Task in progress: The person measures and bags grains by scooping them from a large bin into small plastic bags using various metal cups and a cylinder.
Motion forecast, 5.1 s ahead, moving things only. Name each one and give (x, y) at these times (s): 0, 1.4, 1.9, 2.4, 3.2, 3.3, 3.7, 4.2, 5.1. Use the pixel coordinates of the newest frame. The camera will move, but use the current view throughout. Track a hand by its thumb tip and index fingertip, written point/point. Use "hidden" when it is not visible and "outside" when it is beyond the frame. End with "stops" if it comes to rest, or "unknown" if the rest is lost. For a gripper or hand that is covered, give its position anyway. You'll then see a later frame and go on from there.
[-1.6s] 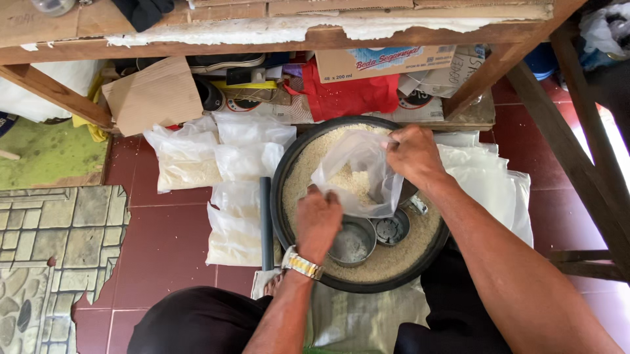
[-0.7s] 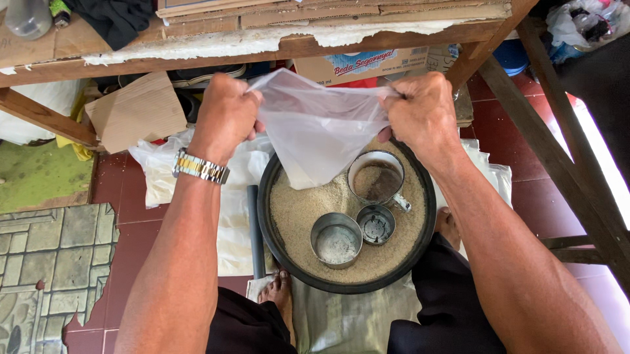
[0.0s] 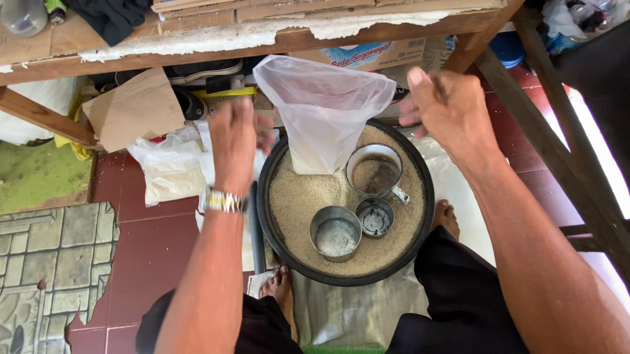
green and white enamel mug: (374, 171) (375, 167) (398, 166) (360, 196) (367, 201) (372, 199) (392, 204) (401, 189) (406, 185)
small metal measuring cup: (374, 218) (376, 215) (326, 230) (321, 223) (330, 228) (327, 228) (329, 226) (348, 219) (352, 226)
left hand: (246, 97)/(257, 111) (369, 220)/(352, 218) (315, 233)/(314, 238) (307, 226)/(309, 233) (318, 227)/(326, 205) (316, 226)/(324, 211) (315, 227)/(314, 222) (333, 223)/(333, 213) (309, 214)/(314, 216)
right hand: (409, 70)/(408, 96) (391, 188)/(390, 195) (390, 194)/(395, 200) (359, 229)/(367, 234) (388, 216)/(389, 222) (394, 210)/(397, 216) (411, 215)/(420, 225) (414, 205)/(427, 218) (412, 203)/(423, 216)

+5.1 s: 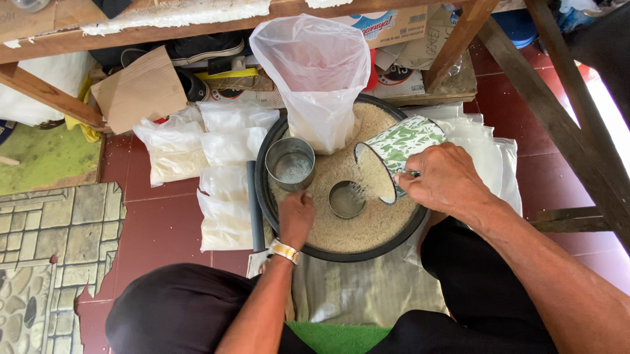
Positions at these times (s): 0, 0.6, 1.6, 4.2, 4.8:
left hand: (306, 193)/(311, 196) (217, 150)/(224, 165) (216, 150)/(222, 163) (140, 192)/(171, 223) (168, 161)/(178, 174)

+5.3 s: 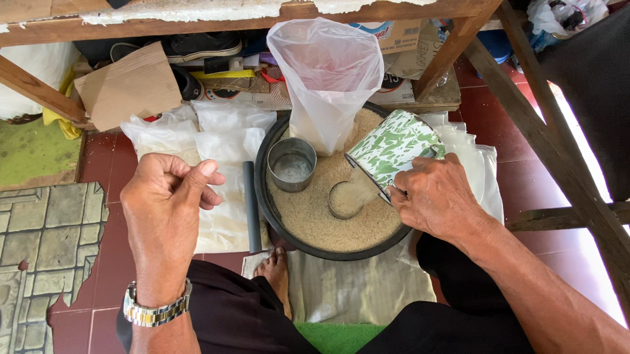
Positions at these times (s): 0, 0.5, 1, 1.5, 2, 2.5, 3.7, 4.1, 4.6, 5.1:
green and white enamel mug: (394, 152) (393, 147) (392, 151) (388, 152) (365, 167) (350, 169) (367, 166) stops
gray plastic cylinder: (251, 207) (251, 207) (251, 207) (251, 207) (251, 207) (239, 199) (362, 202) (345, 224) (353, 216) (366, 207)
left hand: (210, 161)/(193, 178) (203, 160)/(204, 172) (197, 156)/(204, 173) (186, 158)/(195, 165) (234, 176)/(235, 179) (236, 210)/(232, 214) (361, 245)/(368, 243) (322, 222)/(323, 217) (328, 215)/(326, 207) (329, 217)/(325, 208)
right hand: (400, 187)/(417, 201) (400, 186)/(412, 199) (401, 187)/(416, 204) (403, 169)/(407, 166) (378, 187)/(386, 191) (370, 192)/(377, 183) (372, 230)/(375, 213) (361, 246)/(359, 226) (361, 233)/(365, 218) (372, 225)/(376, 207)

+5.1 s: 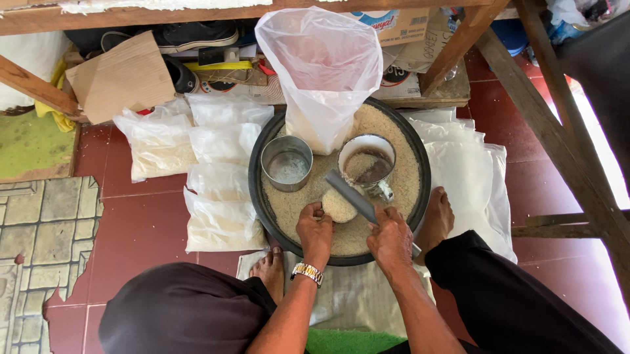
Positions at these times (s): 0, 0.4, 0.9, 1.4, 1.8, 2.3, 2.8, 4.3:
gray plastic cylinder: (364, 206) (365, 205) (275, 181) (229, 201) (232, 198) (238, 191) stops
left hand: (325, 216)/(322, 207) (319, 213)/(319, 211) (291, 196)/(282, 190) (236, 212)/(224, 204) (230, 137)/(224, 137) (256, 62)/(259, 66) (243, 68)/(252, 71) (295, 128)/(291, 124)
right hand: (371, 225)/(375, 206) (373, 230)/(380, 215) (335, 217)/(324, 219) (361, 137)/(367, 118) (370, 51)/(375, 55) (404, 52)/(389, 78) (408, 80)/(403, 61) (363, 77)/(359, 94)

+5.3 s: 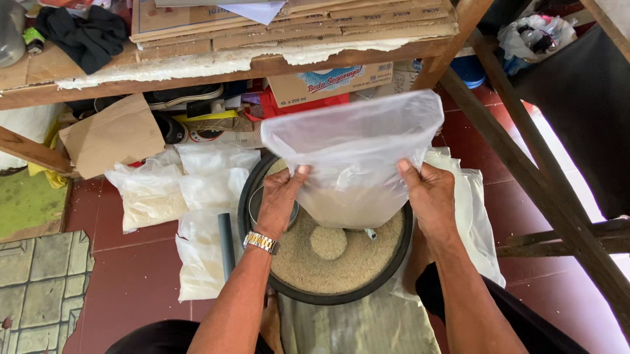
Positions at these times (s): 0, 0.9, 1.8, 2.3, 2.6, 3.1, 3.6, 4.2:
clear plastic bag of rice: (352, 162) (351, 187) (346, 194) (347, 202) (345, 201) (337, 179) (333, 204) (284, 156)
left hand: (306, 173)/(311, 179) (305, 188)/(311, 186) (324, 208)/(333, 182) (321, 208)/(322, 210) (315, 201)/(330, 195) (271, 190)/(281, 187) (324, 221)/(355, 200) (240, 185)/(279, 181)
right hand: (403, 164)/(398, 183) (393, 179)/(393, 161) (354, 220)/(345, 196) (360, 209)/(367, 210) (366, 205)/(367, 206) (374, 178)/(375, 184) (359, 198)/(361, 205) (293, 169)/(304, 179)

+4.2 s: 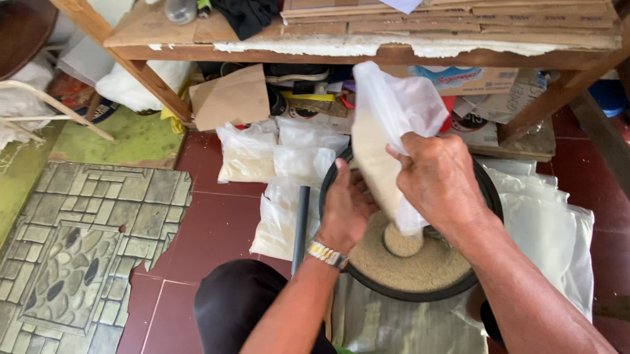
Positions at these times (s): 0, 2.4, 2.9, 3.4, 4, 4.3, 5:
clear plastic bag of rice: (392, 143) (228, 173) (235, 171) stops
green and white enamel mug: (420, 209) (420, 209) (420, 209) (420, 209) (440, 209) (451, 201) (439, 176)
left hand: (340, 162)/(374, 167) (204, 189)/(224, 181) (232, 187)/(233, 194) (225, 163)/(227, 165) (404, 229)/(393, 245) (387, 231)/(374, 244) (373, 244)/(359, 234)

